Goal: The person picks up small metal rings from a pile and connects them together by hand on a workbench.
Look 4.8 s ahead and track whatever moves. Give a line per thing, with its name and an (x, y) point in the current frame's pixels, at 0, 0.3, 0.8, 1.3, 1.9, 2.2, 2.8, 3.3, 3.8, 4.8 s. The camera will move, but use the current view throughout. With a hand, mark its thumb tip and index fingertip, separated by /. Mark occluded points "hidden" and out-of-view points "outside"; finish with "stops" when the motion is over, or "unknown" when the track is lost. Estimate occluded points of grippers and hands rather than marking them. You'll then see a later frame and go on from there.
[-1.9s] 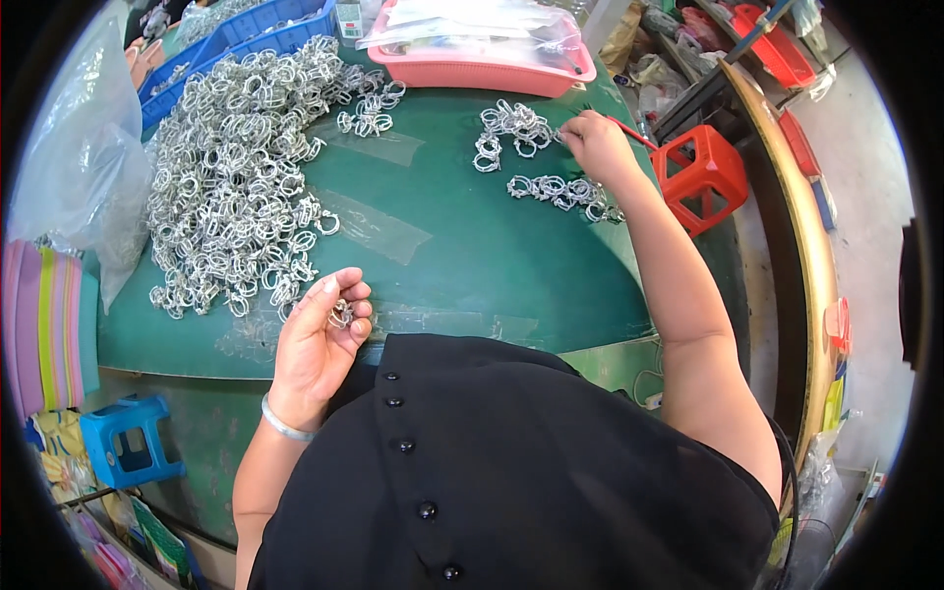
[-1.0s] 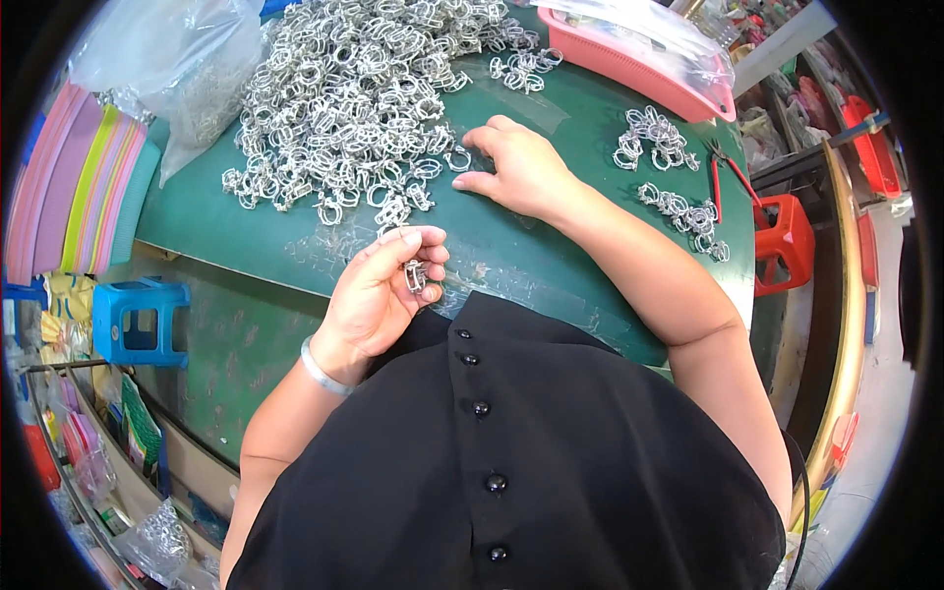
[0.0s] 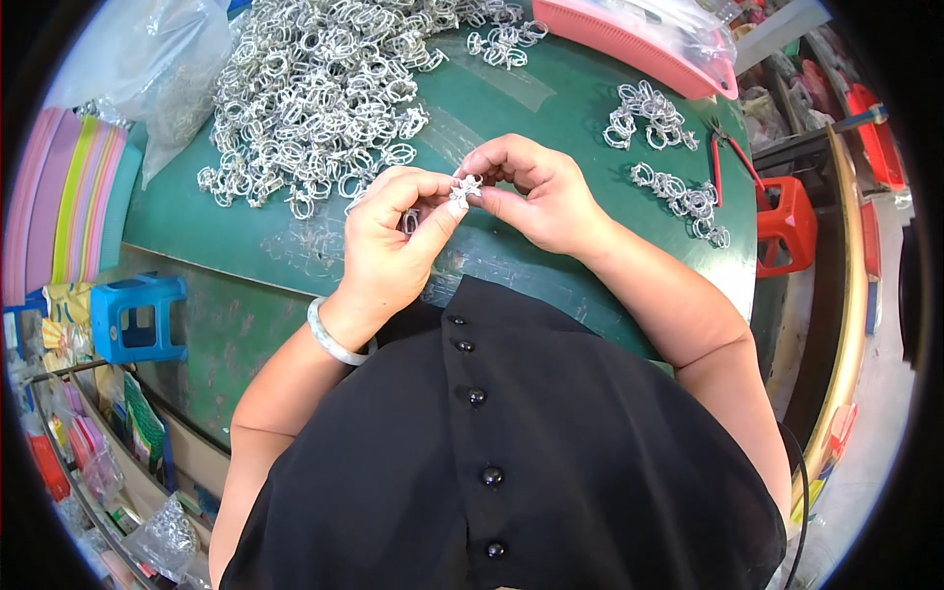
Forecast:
small bunch of metal rings: (410, 223) (409, 222) hidden hidden hidden hidden (401, 217) (417, 236) (395, 245) (410, 211)
silver wire ring clamp: (465, 189) (468, 187) (459, 180) (458, 179) (457, 180) (457, 182) (461, 183) (443, 181) (406, 234) hidden
silver wire ring clamp: (397, 155) (397, 155) (397, 155) (397, 155) (397, 155) (397, 155) (397, 155) (397, 155) (397, 155) (469, 186)
left hand: (457, 208)/(455, 191) (457, 206)/(457, 191) (439, 193)/(446, 162) (433, 189)/(444, 167) (434, 194)/(437, 166) (434, 197)/(432, 158) (451, 209)/(426, 147) (427, 187)/(432, 145) (377, 203)/(409, 202) (458, 199)/(455, 185)
right hand: (474, 196)/(469, 172) (475, 189)/(468, 172) (485, 175)/(469, 160) (488, 170)/(466, 158) (482, 176)/(462, 172) (482, 183)/(466, 176) (485, 191)/(470, 147) (483, 193)/(471, 151) (463, 164)/(450, 136) (481, 199)/(479, 158)

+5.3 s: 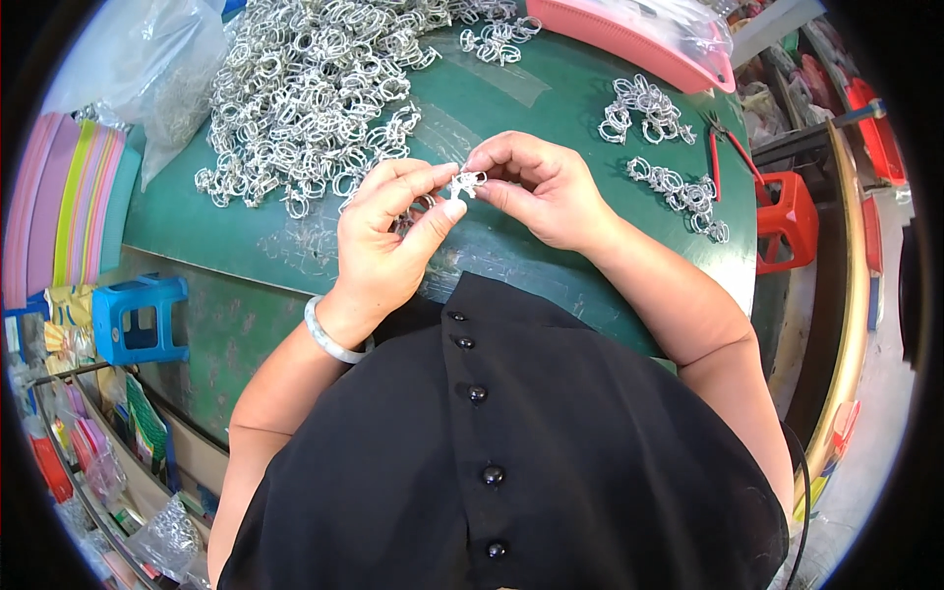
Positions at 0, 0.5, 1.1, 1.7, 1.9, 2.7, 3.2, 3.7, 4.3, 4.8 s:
small bunch of metal rings: (410, 215) (409, 211) (400, 212) (422, 233) (420, 234) (419, 242) (398, 266) (400, 260) (421, 235) (412, 229)
silver wire ring clamp: (466, 184) (463, 185) (453, 178) (446, 174) (447, 175) (438, 184) hidden hidden hidden hidden
silver wire ring clamp: hidden hidden hidden hidden hidden hidden (387, 178) (426, 169) (447, 172) (448, 171)
left hand: (452, 206)/(454, 169) (455, 211)/(447, 181) (437, 196)/(444, 174) (421, 178)/(460, 194) (420, 177)/(458, 198) (411, 184)/(454, 202) (375, 234)/(425, 222) (397, 216)/(421, 212) (427, 196)/(440, 191) (411, 180)/(430, 192)
right hand: (482, 188)/(473, 170) (482, 196)/(479, 170) (479, 196)/(475, 156) (485, 188)/(471, 164) (484, 188)/(469, 164) (477, 194)/(462, 174) (404, 192)/(395, 160) (436, 168)/(429, 155) (470, 167)/(454, 166) (475, 163)/(462, 159)

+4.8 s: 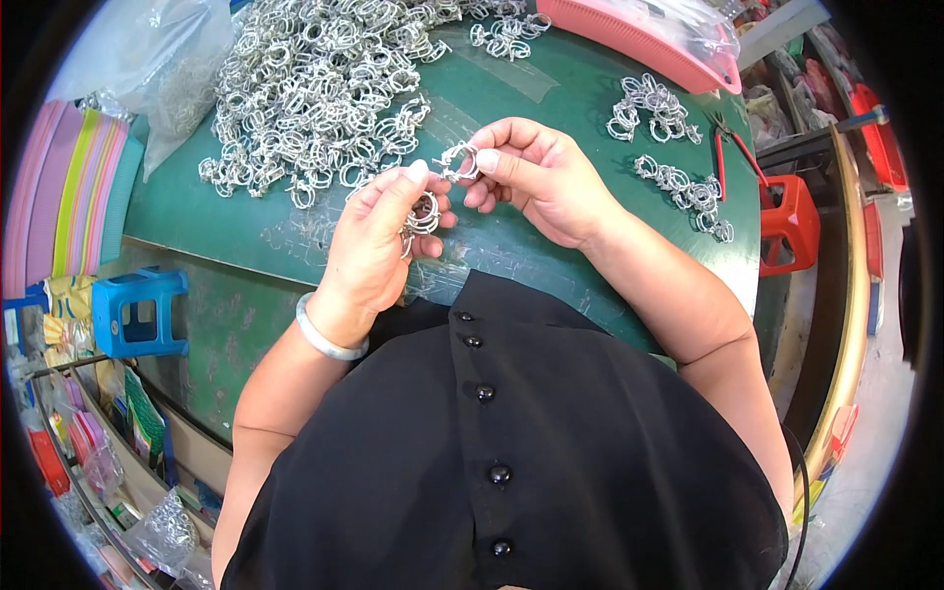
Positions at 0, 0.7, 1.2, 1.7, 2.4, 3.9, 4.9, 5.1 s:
small bunch of metal rings: (420, 220) (403, 201) (401, 200) (408, 193) (157, 0) hidden hidden hidden
silver wire ring clamp: hidden hidden hidden hidden hidden (393, 146) (466, 178) (470, 178)
left hand: (421, 170)/(440, 184) (445, 199)/(432, 175) (445, 196)/(432, 168) (432, 189)/(437, 163) outside (391, 164)/(385, 147) (450, 193)/(447, 160) (454, 198)/(448, 160)
right hand: (485, 156)/(472, 151) (479, 175)/(465, 146) (480, 177)/(467, 140) (482, 171)/(467, 141) (497, 174)/(488, 157) (462, 190)/(451, 159) (470, 175)/(449, 159) (471, 174)/(450, 155)

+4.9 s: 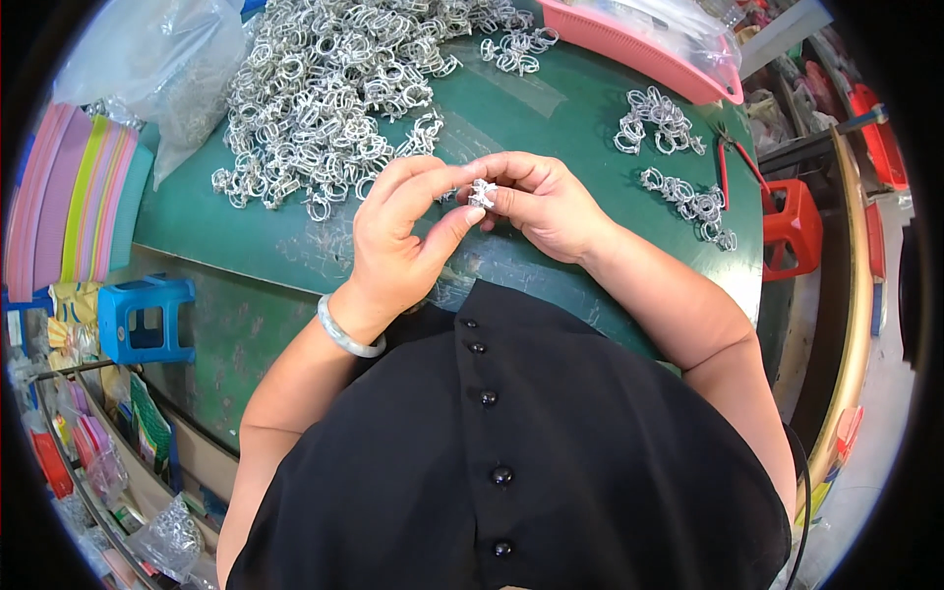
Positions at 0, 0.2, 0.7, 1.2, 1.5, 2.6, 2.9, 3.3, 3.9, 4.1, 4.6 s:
silver wire ring clamp: (481, 193) (484, 193) (480, 199) (463, 189) (463, 191) (433, 195) (404, 224) (411, 245) (410, 218) stops
silver wire ring clamp: hidden hidden hidden hidden hidden hidden (427, 136) (447, 138) (468, 177) stops
left hand: (465, 207)/(462, 175) (469, 212)/(464, 175) (470, 217)/(472, 181) (441, 202)/(451, 172) (431, 196)/(452, 174) (428, 205)/(422, 157) (392, 191)/(417, 192) (419, 194)/(431, 186) (461, 199)/(457, 178) (460, 202)/(457, 183) (449, 195)/(450, 167)
right hand: (484, 190)/(463, 174) (485, 189)/(464, 170) (481, 195)/(463, 177) (483, 184)/(467, 174) (485, 184)/(467, 175) (486, 188)/(469, 160) (440, 155)/(426, 119) (459, 146)/(446, 127) (484, 181)/(469, 155) (484, 182)/(466, 157) (480, 185)/(467, 166)

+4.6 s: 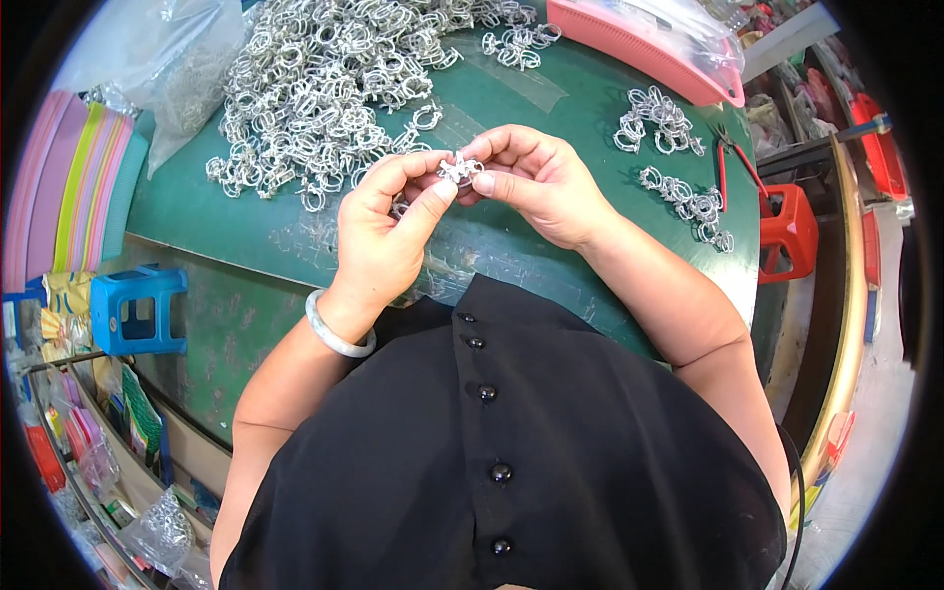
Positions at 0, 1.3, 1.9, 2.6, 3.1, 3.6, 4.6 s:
silver wire ring clamp: (400, 209) (424, 224) (399, 244) (390, 244) (394, 223) (398, 202) (388, 213)
silver wire ring clamp: (426, 117) (426, 117) (426, 117) (425, 116) (454, 170) (463, 183) (448, 175)
left hand: (447, 188)/(449, 159) (437, 169)/(446, 173) (409, 191)/(423, 182) (399, 191)/(416, 181) (442, 181)/(441, 139) (444, 197)/(449, 166) (442, 195)/(426, 147)
right hand: (479, 178)/(466, 159) (484, 171)/(465, 165) (668, 107)/(660, 95) (437, 129)/(445, 102) (476, 170)/(456, 150) (483, 170)/(467, 161) (473, 189)/(458, 157)

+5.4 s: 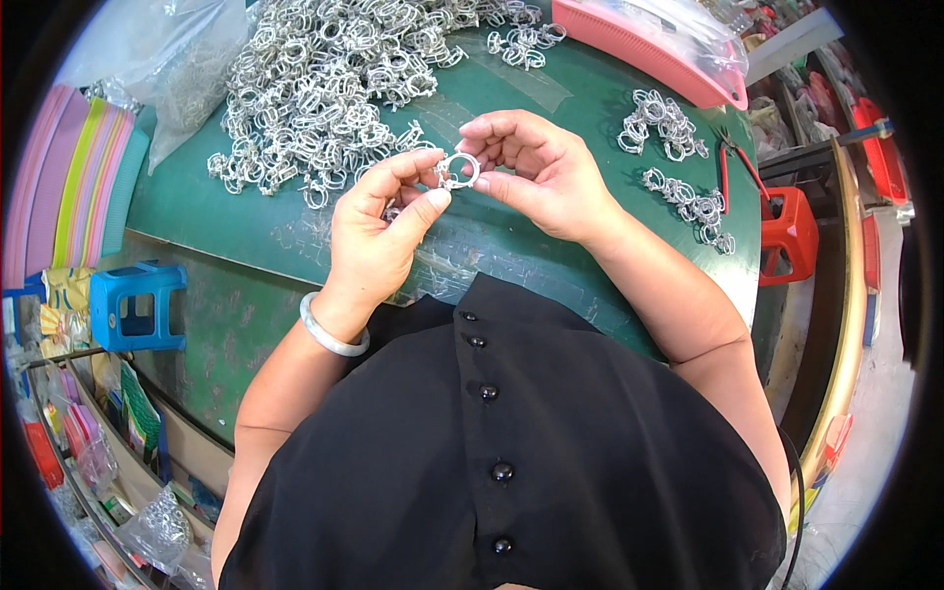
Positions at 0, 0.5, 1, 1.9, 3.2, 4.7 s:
silver wire ring clamp: (459, 171) (453, 168) (458, 170) (454, 169) (607, 103) (607, 103)
silver wire ring clamp: hidden hidden hidden hidden (441, 182) (459, 165)
left hand: (443, 200)/(437, 157) (442, 195)/(438, 156) (441, 201)/(438, 159) (441, 198)/(436, 161) (400, 194)/(407, 171) (429, 176)/(435, 159)
right hand: (479, 183)/(465, 135) (479, 177)/(474, 161) (487, 167)/(479, 145) (482, 163)/(466, 155) (455, 203)/(442, 177) (483, 155)/(480, 158)

